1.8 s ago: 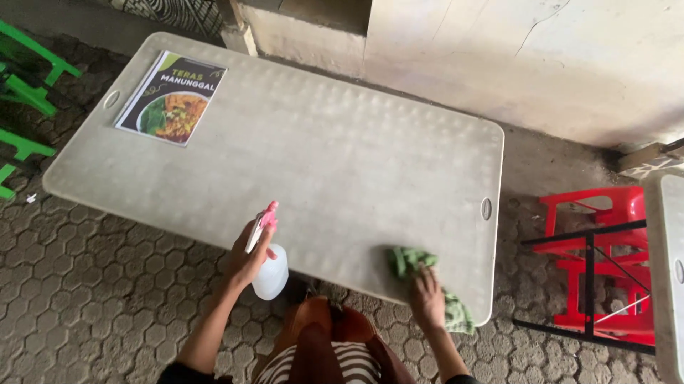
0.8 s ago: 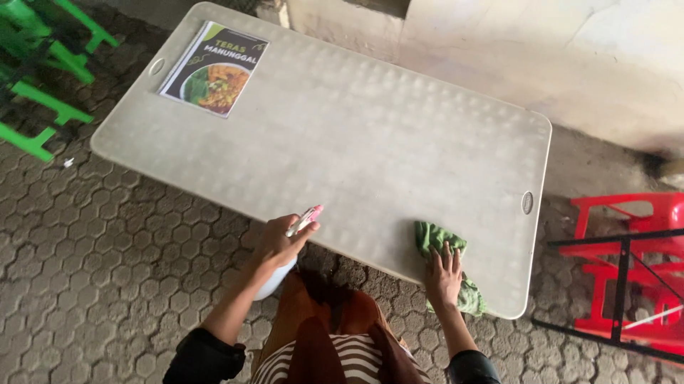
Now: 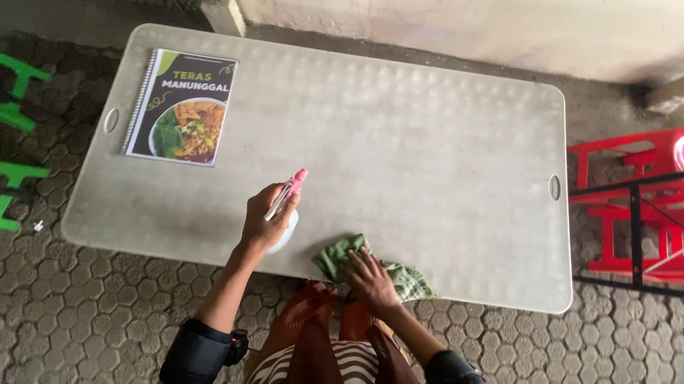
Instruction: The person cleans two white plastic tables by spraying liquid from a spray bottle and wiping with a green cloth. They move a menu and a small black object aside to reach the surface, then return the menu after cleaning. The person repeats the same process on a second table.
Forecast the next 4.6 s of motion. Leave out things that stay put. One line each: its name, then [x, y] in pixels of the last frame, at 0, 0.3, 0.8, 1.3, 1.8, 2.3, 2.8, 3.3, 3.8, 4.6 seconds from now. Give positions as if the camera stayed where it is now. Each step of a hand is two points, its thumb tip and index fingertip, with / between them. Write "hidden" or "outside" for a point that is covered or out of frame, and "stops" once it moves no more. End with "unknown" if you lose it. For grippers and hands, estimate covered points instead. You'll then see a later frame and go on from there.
white spray bottle with pink nozzle: [283, 213] [268, 191] [265, 193] [269, 189] [280, 183] [292, 159] [285, 150] [294, 117] [305, 74] [308, 67]
green cloth: [369, 271] [443, 249] [360, 233] [455, 245] [374, 219] [464, 213] [369, 186] [446, 197] [395, 138] [458, 115]
left hand: [297, 195]/[293, 194] [273, 181]/[275, 175] [265, 190]/[266, 175] [266, 184]/[269, 171] [276, 180]/[279, 170] [284, 157]/[289, 146] [275, 148]/[281, 145] [285, 111]/[289, 107] [301, 72]/[303, 69] [314, 70]/[310, 57]
right hand: [363, 284]/[346, 263] [421, 254]/[424, 227] [341, 248]/[327, 230] [435, 244]/[439, 224] [354, 229]/[343, 209] [436, 210]/[445, 186] [348, 195]/[345, 176] [423, 201]/[423, 181] [369, 145]/[366, 130] [443, 115]/[436, 92]

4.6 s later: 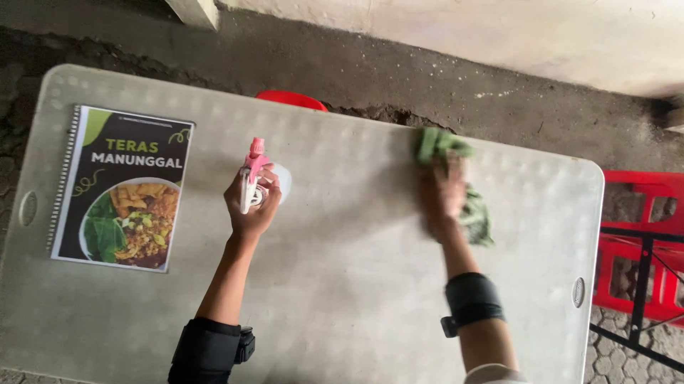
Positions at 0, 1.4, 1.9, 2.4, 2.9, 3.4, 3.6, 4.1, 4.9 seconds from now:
white spray bottle with pink nozzle: [263, 178] [253, 178] [258, 195] [257, 208] [264, 236] [257, 240] [264, 246] [174, 277] [174, 277]
green cloth: [455, 187] [382, 253] [405, 196] [367, 339] [425, 235] [367, 321] [361, 333] [336, 345] [311, 346]
spiral-bound menu: [123, 188] [123, 188] [123, 188] [123, 188] [123, 188] [123, 188] [123, 188] [137, 192] [163, 228]
left hand: [272, 179]/[265, 167] [279, 189]/[267, 164] [284, 196]/[275, 170] [277, 200]/[264, 173] [276, 217]/[263, 188] [274, 218]/[260, 192] [285, 220]/[266, 192] [215, 248]/[182, 219] [156, 241]/[130, 225]
right hand: [437, 183]/[431, 156] [369, 263]/[362, 245] [381, 195]/[375, 173] [355, 344]/[344, 330] [393, 222]/[389, 200] [338, 300]/[323, 282] [340, 306]/[326, 287] [333, 310]/[329, 291] [230, 253]/[241, 248]

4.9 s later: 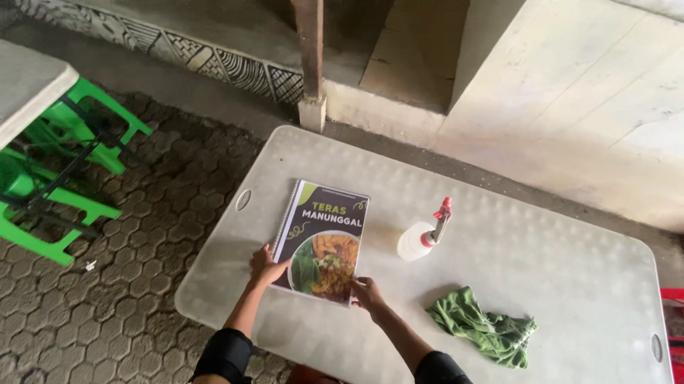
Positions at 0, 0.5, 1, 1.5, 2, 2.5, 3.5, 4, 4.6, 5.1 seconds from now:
white spray bottle with pink nozzle: [422, 235] [422, 235] [422, 235] [422, 235] [422, 235] [422, 235] [422, 235] [425, 218] [407, 272] [308, 348]
green cloth: [483, 326] [483, 326] [483, 326] [483, 326] [483, 326] [483, 326] [487, 320] [462, 348] [478, 296] [503, 347]
spiral-bound menu: [322, 242] [334, 226] [521, 240] [594, 273] [495, 280] [490, 277] [589, 284] stops
left hand: [291, 260]/[269, 244] [289, 242]/[286, 231] [398, 259]/[391, 241] [477, 279]/[478, 266] [419, 284]/[421, 285] [414, 283]/[421, 277] [430, 266]/[413, 215] [406, 216]/[407, 192] [394, 257]/[387, 235] [327, 310]/[312, 325]
right hand: [350, 280]/[353, 279] [343, 279]/[354, 278] [477, 292]/[473, 271] [567, 311]/[567, 299] [500, 312]/[504, 302] [492, 314]/[511, 304] [441, 326]/[445, 294] [423, 364]/[428, 333] [430, 285]/[437, 269] [469, 338]/[474, 311]

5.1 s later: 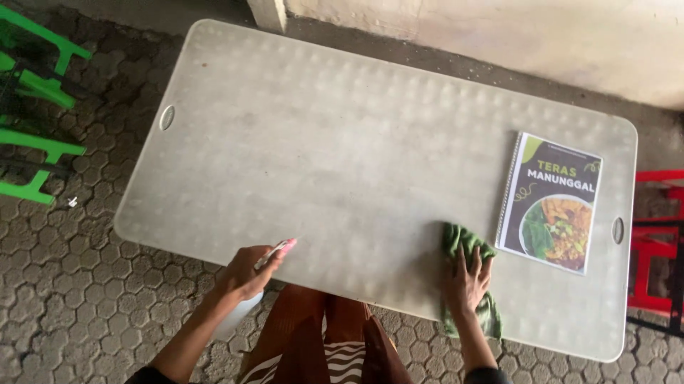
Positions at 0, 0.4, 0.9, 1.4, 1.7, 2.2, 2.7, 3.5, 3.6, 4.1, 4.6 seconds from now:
white spray bottle with pink nozzle: [251, 290] [250, 261] [267, 230] [265, 198] [273, 179] [279, 170] [291, 172] [287, 168] [287, 169] [285, 163] [279, 169]
green cloth: [469, 277] [402, 251] [431, 248] [370, 261] [433, 278] [390, 233] [423, 253] [373, 272] [397, 240] [353, 255] [464, 231]
left hand: [282, 252]/[272, 267] [259, 233]/[257, 249] [250, 221]/[264, 203] [244, 190]/[252, 168] [258, 165]/[266, 150] [271, 155]/[277, 141] [280, 161]/[284, 144] [269, 161]/[270, 142] [269, 160]/[270, 142] [272, 154]/[279, 137] [272, 154]/[280, 140]
right hand: [444, 270]/[450, 243] [379, 257]/[364, 236] [401, 254]/[400, 222] [349, 268]/[331, 250] [399, 274]/[400, 255] [378, 230]/[361, 214] [398, 259]/[390, 236] [350, 276]/[349, 261] [373, 245]/[376, 225] [331, 272]/[323, 247] [438, 228]/[442, 212]

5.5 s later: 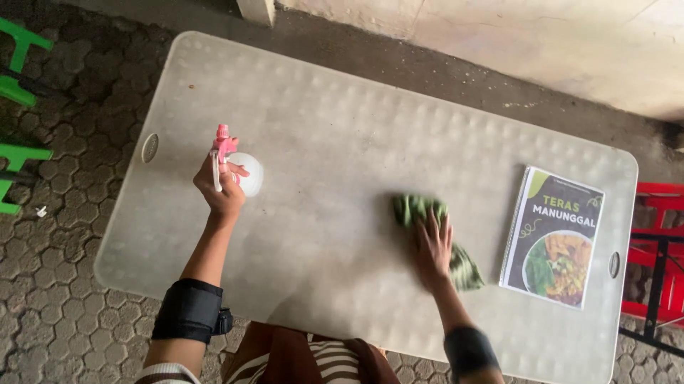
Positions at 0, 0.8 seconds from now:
white spray bottle with pink nozzle: [236, 167] [226, 143]
green cloth: [437, 239] [418, 242]
left hand: [221, 161]/[230, 141] [206, 136]/[215, 117]
right hand: [408, 238]/[414, 217] [397, 247]/[404, 223]

